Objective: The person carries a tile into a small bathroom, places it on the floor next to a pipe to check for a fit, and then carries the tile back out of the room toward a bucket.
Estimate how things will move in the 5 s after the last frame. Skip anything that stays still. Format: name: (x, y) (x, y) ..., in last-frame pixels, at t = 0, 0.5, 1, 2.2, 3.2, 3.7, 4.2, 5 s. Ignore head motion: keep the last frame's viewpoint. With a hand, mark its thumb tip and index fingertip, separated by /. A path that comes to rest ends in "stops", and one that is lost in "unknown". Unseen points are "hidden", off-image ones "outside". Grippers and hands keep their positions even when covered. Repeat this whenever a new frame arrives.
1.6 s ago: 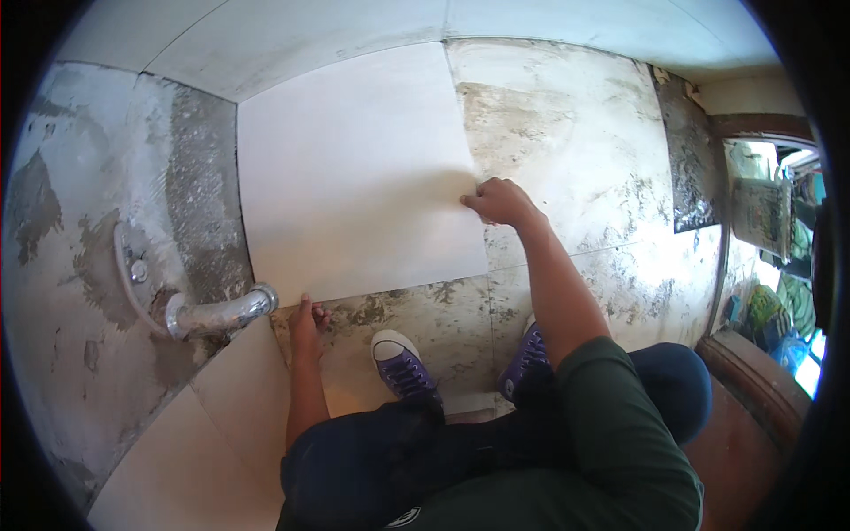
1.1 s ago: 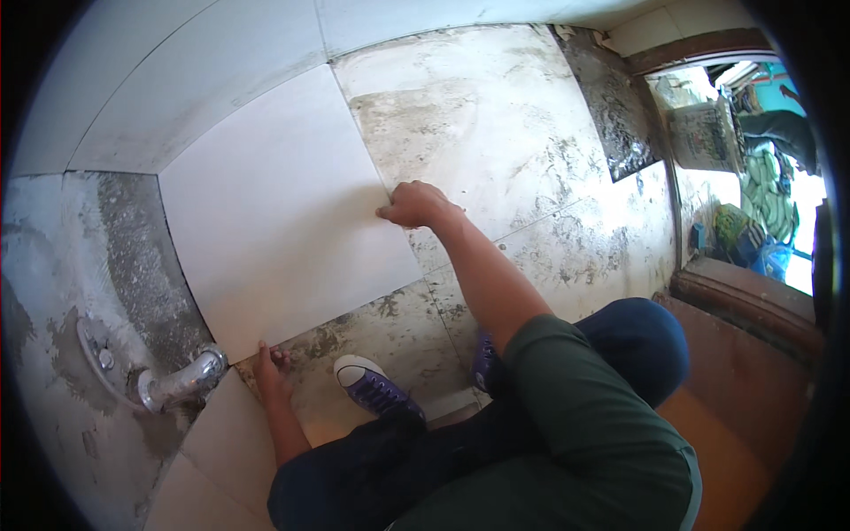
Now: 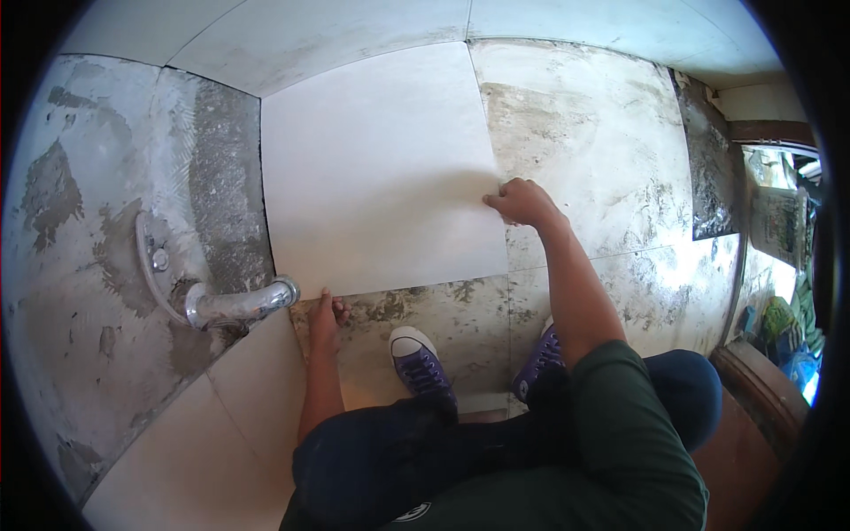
large white square tile: (380, 170) (382, 169) (380, 171) (376, 179) (392, 183) (537, 235) (658, 382) (649, 510)
left hand: (324, 291)/(337, 301) (326, 290)/(340, 300) (325, 290)/(340, 301) (314, 294)/(322, 285) (322, 313)/(334, 298) (386, 376)/(408, 358) (472, 491)/(488, 464) unknown
right hand: (490, 200)/(510, 217) (492, 200)/(510, 216) (487, 203)/(508, 209) (488, 172)/(486, 186) (507, 162)/(511, 191) (646, 228)/(639, 256) (693, 419)/(670, 433) (608, 530)/(585, 530)

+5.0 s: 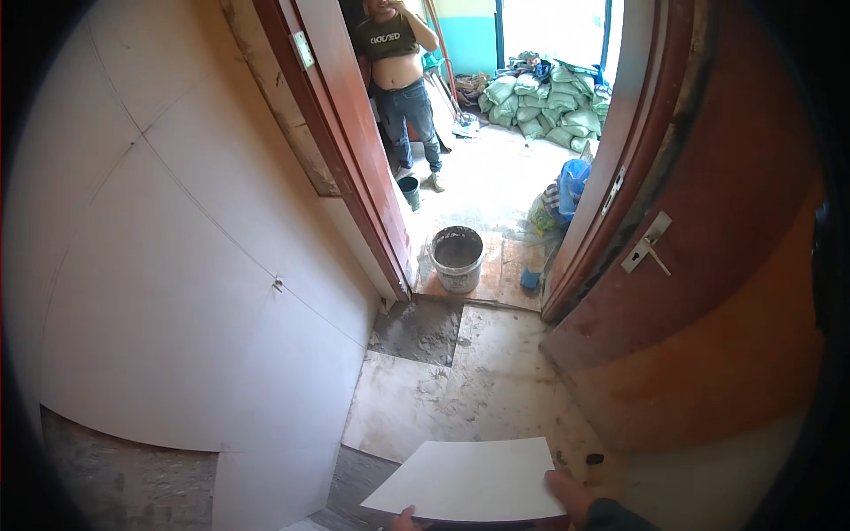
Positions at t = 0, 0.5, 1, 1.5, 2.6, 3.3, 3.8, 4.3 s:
large white square tile: (471, 478) (446, 491) (444, 450) (465, 366) (479, 176) (514, 133) (532, 110) (551, 95)
left hand: (413, 507)/(420, 507) (380, 525)/(387, 519) (374, 497)/(380, 490) (420, 365)/(424, 372) (433, 155)/(432, 169) (487, 99)/(485, 108) (512, 76)/(510, 83) (542, 68)/(538, 72)
right hand: (541, 470)/(547, 477) (524, 480)/(529, 482) (532, 449)/(536, 451) (546, 406)/(542, 411) (539, 210)/(540, 224) (555, 173)/(552, 181) (554, 149)/(550, 157) (548, 126)/(544, 131)

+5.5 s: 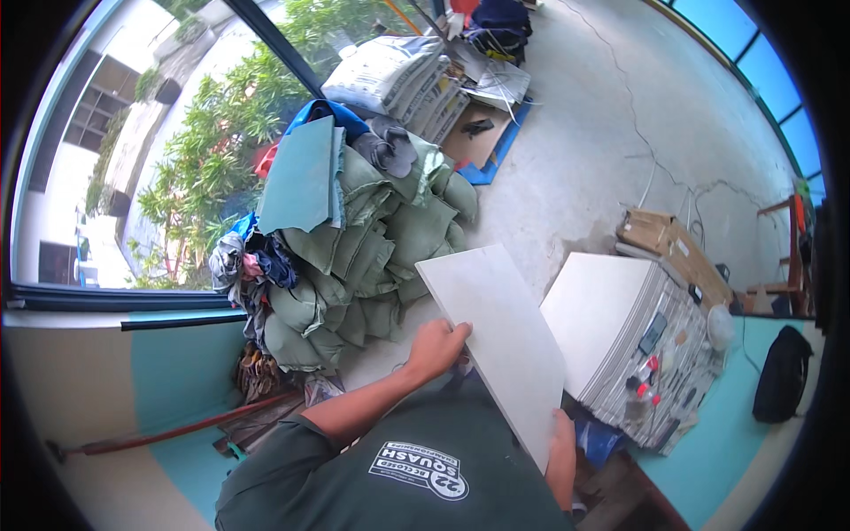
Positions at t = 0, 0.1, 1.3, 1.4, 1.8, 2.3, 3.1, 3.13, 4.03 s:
large white square tile: (502, 332) (494, 304) (302, 186) (303, 190) (322, 184) (322, 198) hidden hidden (329, 187)
left hand: (469, 325)/(462, 343) (461, 303)/(457, 323) (251, 250)/(267, 250) (254, 255)/(269, 257) (261, 253)/(273, 253) (283, 273)/(296, 279) (496, 126)/(493, 130) (511, 115)/(509, 120) (679, 124)/(677, 126)
right hand: (557, 408)/(550, 406) (563, 386)/(556, 385) (372, 186)/(375, 191) (368, 191)/(372, 196) (367, 196)/(374, 204) (495, 267)/(498, 274) (632, 248)/(628, 252) (641, 243)/(636, 247) (617, 215)/(611, 214)

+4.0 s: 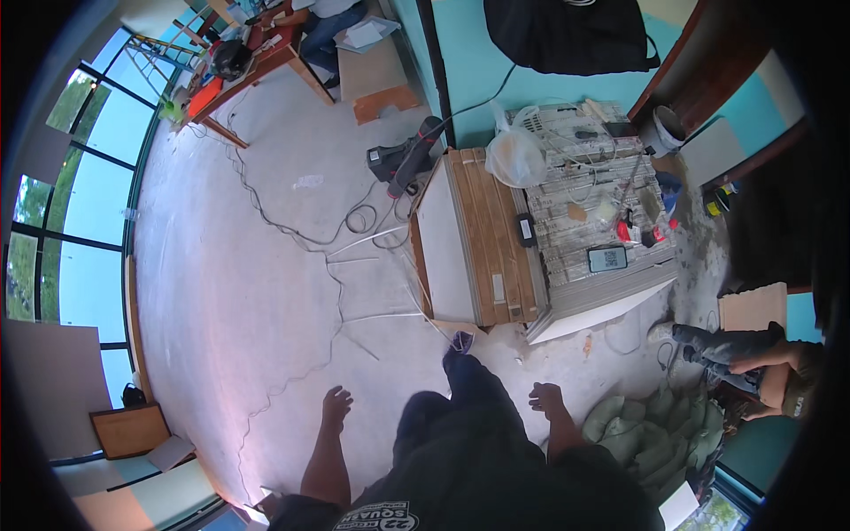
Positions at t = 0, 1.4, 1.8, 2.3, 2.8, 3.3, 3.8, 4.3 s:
large beige square tile: (442, 250) (442, 245) (415, 248) (378, 265) (371, 279) (359, 377) (399, 444) (466, 448)
left hand: (346, 393)/(344, 386) (446, 169)/(442, 162) (398, 174)/(396, 168) (364, 187)/(356, 189) (344, 197)/(340, 195) (303, 306)/(297, 314) (379, 395)/(371, 394) (495, 392)/(485, 392)
right hand: (533, 384)/(533, 387) (477, 319)/(473, 335) (440, 340)/(435, 345) (388, 343)/(378, 346) (385, 362)/(371, 368) (401, 459)/(392, 466) (383, 530)/(373, 528) (418, 529)/(410, 528)

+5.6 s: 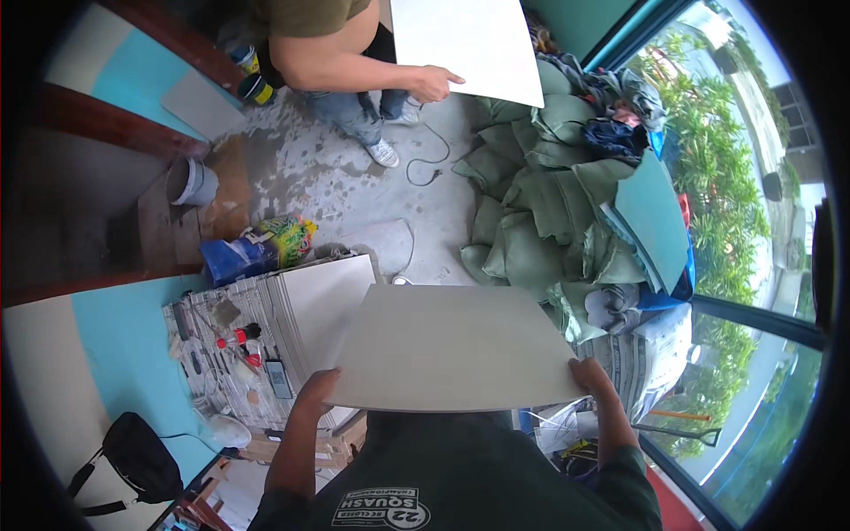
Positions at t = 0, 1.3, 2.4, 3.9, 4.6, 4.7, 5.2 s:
large beige square tile: (452, 345) (445, 288) (457, 288) (479, 237) (450, 227) (452, 225) (458, 225)
left hand: (338, 369)/(349, 373) (404, 372)/(419, 372) (416, 373)/(430, 382) (485, 302)/(499, 318) (413, 337)/(419, 336) (412, 333)/(421, 333) (409, 330)/(418, 327)
right hand: (572, 363)/(577, 370) (505, 223)/(521, 218) (512, 220)/(524, 219) (536, 231)/(536, 235) (504, 195)/(509, 205) (507, 195)/(511, 205) (510, 189)/(517, 197)

